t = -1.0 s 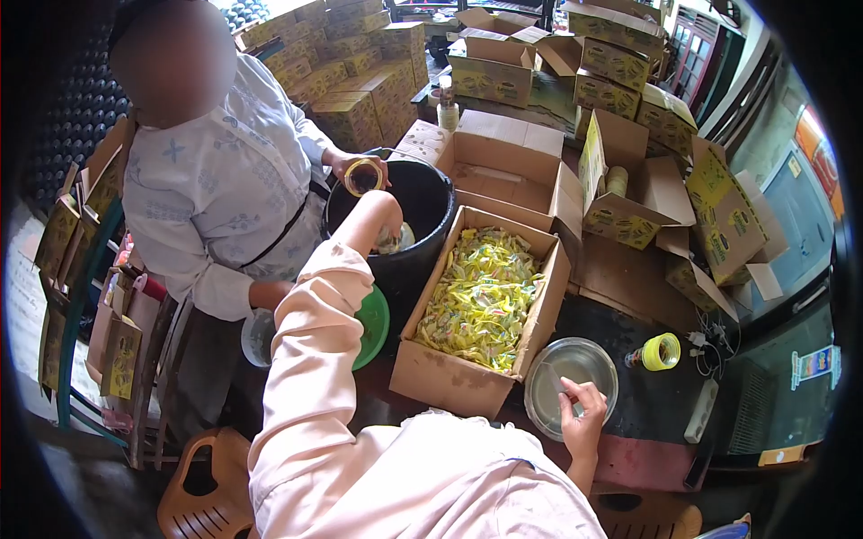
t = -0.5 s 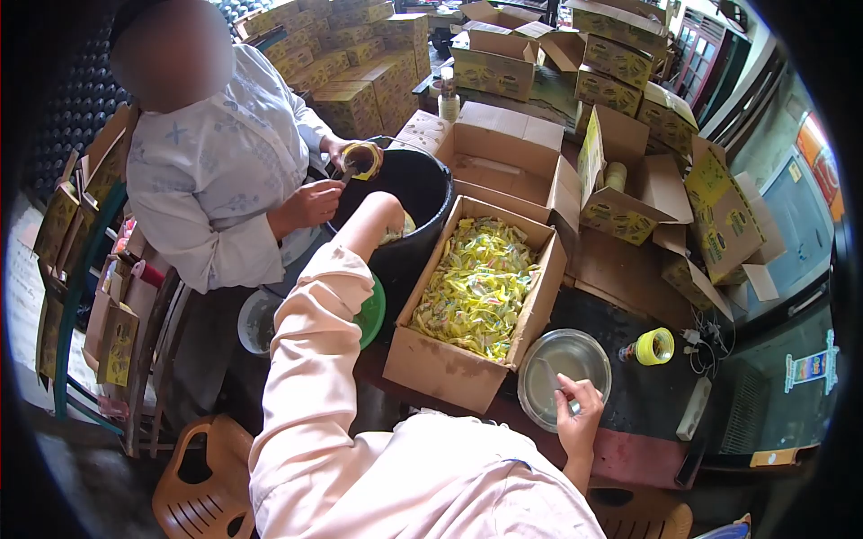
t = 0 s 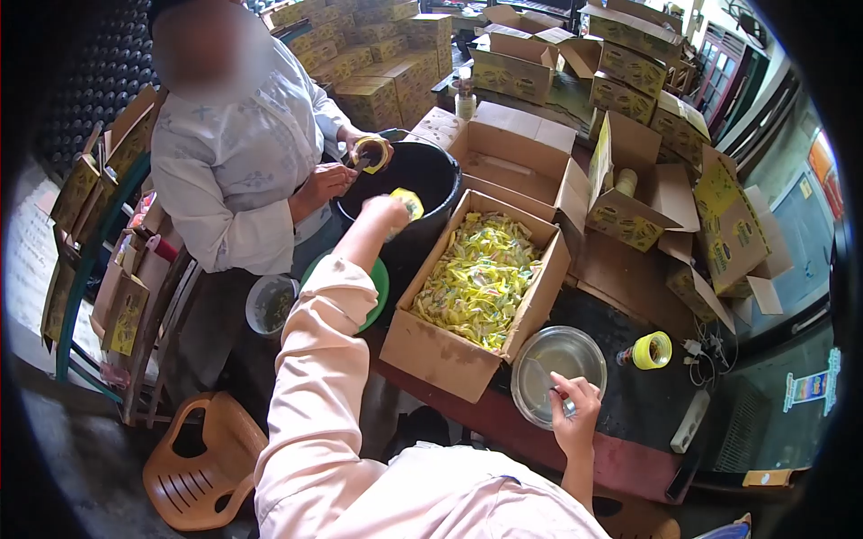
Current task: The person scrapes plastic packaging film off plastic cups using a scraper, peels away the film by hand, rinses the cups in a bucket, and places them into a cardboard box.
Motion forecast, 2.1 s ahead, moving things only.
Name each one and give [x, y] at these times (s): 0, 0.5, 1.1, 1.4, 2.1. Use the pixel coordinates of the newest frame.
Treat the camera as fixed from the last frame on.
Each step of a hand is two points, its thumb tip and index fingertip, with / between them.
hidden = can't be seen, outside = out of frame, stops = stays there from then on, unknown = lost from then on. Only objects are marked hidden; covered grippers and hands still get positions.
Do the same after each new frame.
clear plastic cup with yellow rim: [402, 209] [437, 269] [428, 301] [433, 300] [448, 314]
flat metal scraper: [561, 395] [529, 343] [452, 301] [453, 298] [469, 302]
left hand: [404, 207]/[394, 197] [432, 266]/[441, 242] [429, 324]/[418, 282] [434, 321]/[419, 274] [454, 329]/[438, 284]
right hand: [552, 395]/[553, 378] [527, 360]/[534, 343] [478, 312]/[463, 305] [470, 311]/[460, 300] [480, 310]/[473, 303]

